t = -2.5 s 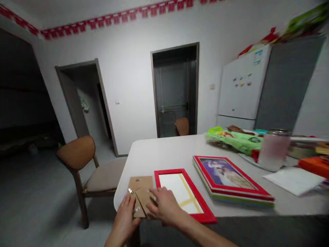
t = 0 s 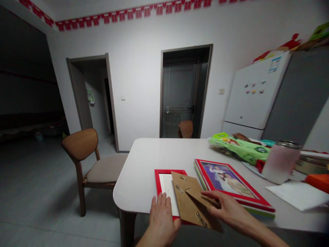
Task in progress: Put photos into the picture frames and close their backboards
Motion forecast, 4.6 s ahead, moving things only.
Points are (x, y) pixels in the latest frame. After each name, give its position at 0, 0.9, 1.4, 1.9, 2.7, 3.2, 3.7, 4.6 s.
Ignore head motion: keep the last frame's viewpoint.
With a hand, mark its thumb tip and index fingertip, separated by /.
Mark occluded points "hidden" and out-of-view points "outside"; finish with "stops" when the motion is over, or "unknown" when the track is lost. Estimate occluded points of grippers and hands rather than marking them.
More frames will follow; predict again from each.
brown backboard with stand: (191, 200) (174, 189) (173, 191) (174, 192) (170, 189) (171, 192) (170, 195) (176, 198)
left hand: (179, 219)/(170, 197) (176, 229)/(176, 209) (172, 221)/(169, 206) (172, 221)/(168, 201) (171, 222)/(168, 199) (172, 225)/(169, 201) (173, 229)/(169, 203) (177, 230)/(180, 210)
right hand: (212, 207)/(200, 193) (188, 200)/(181, 193) (185, 189)/(181, 187) (186, 192)/(183, 194) (179, 209)/(170, 211) (166, 188)/(162, 190) (165, 185)/(162, 184) (179, 173)/(178, 176)

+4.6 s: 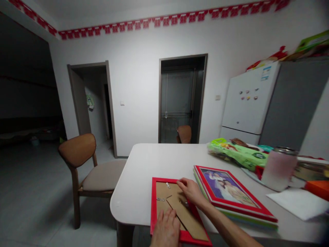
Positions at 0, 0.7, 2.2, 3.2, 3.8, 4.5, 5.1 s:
red picture frame: (176, 208) (221, 179) (168, 163) (171, 167) (168, 163) (190, 195) (180, 217)
brown backboard with stand: (176, 207) hidden hidden hidden hidden hidden (179, 215)
photo of couple in red dress and dark suit: hidden (220, 176) (168, 161) (172, 163) (168, 161) hidden hidden
red frame with purple wedding photo: (229, 189) (229, 189) (170, 174) (168, 165) stops
green picture frame: (234, 217) (234, 217) (170, 180) (170, 182) stops
left hand: (177, 244)/(180, 222) (206, 182)/(196, 172) (154, 168)/(152, 166) (158, 146)/(172, 165) (160, 175)/(163, 183) (186, 217)/(187, 197) outside/(197, 238)
right hand: (178, 180)/(177, 184) (237, 177)/(229, 172) (184, 163)/(186, 160) (189, 148)/(187, 167) (170, 179)/(167, 172) (207, 180)/(204, 171) (196, 212)/(188, 197)

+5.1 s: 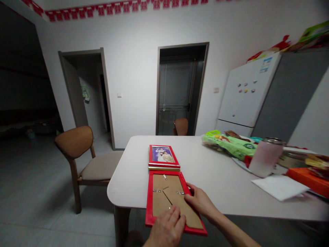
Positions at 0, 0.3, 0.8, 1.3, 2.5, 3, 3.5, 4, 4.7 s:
red picture frame: (171, 200) (171, 200) (172, 200) (171, 200) (171, 200) (171, 200) (176, 220) (173, 200) (171, 203)
brown backboard with stand: (171, 198) (170, 198) (170, 198) (166, 199) (163, 194) (167, 195) (157, 187) (131, 193) (129, 194)
left hand: (183, 226)/(185, 216) (184, 230)/(187, 219) (158, 205)/(152, 187) (157, 204)/(154, 188) (156, 203)/(154, 187) (157, 203)/(154, 187) (150, 184)/(152, 184) (123, 187)/(123, 188) (161, 209)/(159, 193)
right hand: (186, 195)/(180, 183) (187, 196)/(181, 185) (182, 191)/(178, 192) (166, 179)/(165, 180) (174, 213)/(166, 205) (172, 202)/(167, 190) (162, 187)/(160, 179) (185, 192)/(183, 184) (189, 188)/(192, 180)

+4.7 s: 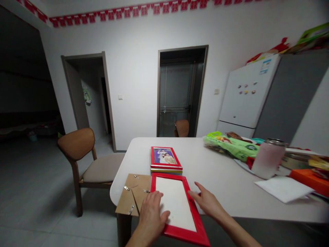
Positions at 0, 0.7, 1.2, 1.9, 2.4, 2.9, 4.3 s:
red picture frame: (175, 204) (184, 201) (189, 203) (184, 203) stops
white backing sheet: (174, 202) (179, 193) hidden hidden hidden (190, 198) (184, 197)
photo of couple in red dress and dark suit: hidden hidden (156, 195) (161, 198) (158, 174) hidden hidden
left hand: (165, 210)/(162, 194) (198, 225)/(191, 197) (144, 202)/(142, 189) (158, 226)/(161, 201) (153, 194)/(155, 181) (170, 203)/(164, 188) (177, 242)/(172, 206)
right hand: (191, 190)/(195, 181) (190, 185)/(192, 173) (198, 189)/(196, 183) (187, 189)/(185, 183) (167, 181)/(164, 186) (197, 183)/(191, 178) (190, 183)/(186, 179)

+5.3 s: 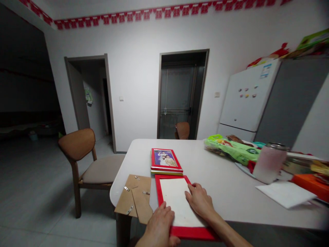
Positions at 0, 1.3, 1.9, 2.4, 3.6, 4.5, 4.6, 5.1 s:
brown backboard with stand: (135, 196) (137, 191) (180, 201) (180, 201) (181, 199) (178, 200) (177, 200) (178, 206)
left hand: (179, 245)/(175, 213) (129, 212)/(132, 195) (177, 228)/(176, 213) (185, 245)/(179, 216) (181, 240)/(176, 218) (179, 243)/(175, 213) (178, 243)/(174, 212) outside/(175, 221)
right hand: (188, 191)/(188, 187) (144, 209)/(141, 192) (198, 219)/(187, 205) (195, 202)/(190, 197) (188, 228)/(182, 228) (170, 198)/(164, 197) (168, 201)/(164, 199) (172, 185)/(171, 186)

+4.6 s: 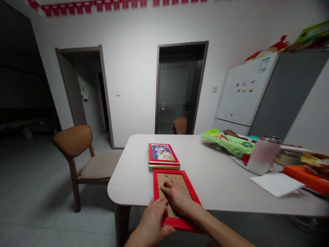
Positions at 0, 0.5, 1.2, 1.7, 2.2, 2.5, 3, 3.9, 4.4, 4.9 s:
red picture frame: (176, 197) (178, 201) (180, 202) (202, 186) (221, 176) (230, 183) (216, 179) (220, 181) stops
brown backboard with stand: (174, 194) (175, 200) (179, 201) (193, 180) hidden hidden hidden hidden hidden hidden
photo of couple in red dress and dark suit: hidden hidden hidden hidden (221, 173) (229, 181) (214, 176) (219, 180) stops
red frame with purple wedding photo: (163, 154) (163, 154) (163, 154) (163, 154) (163, 154) (163, 154) (163, 154) (167, 167) (184, 182) (176, 197)
left hand: (175, 235)/(171, 205) (174, 243)/(172, 214) (183, 244)/(181, 217) (200, 216)/(196, 203) (197, 178)/(188, 170) (213, 201)/(214, 189) (190, 189)/(188, 178) (160, 167)/(158, 165) (184, 210)/(187, 190) (187, 235)/(194, 207)
right hand: (165, 194)/(161, 193) (169, 179)/(168, 180) (181, 176)/(180, 179) (192, 194)/(184, 194) (229, 178)/(227, 172) (240, 182)/(234, 179) (216, 172)/(213, 167) (171, 177)/(169, 172) (192, 172)/(187, 166) unknown

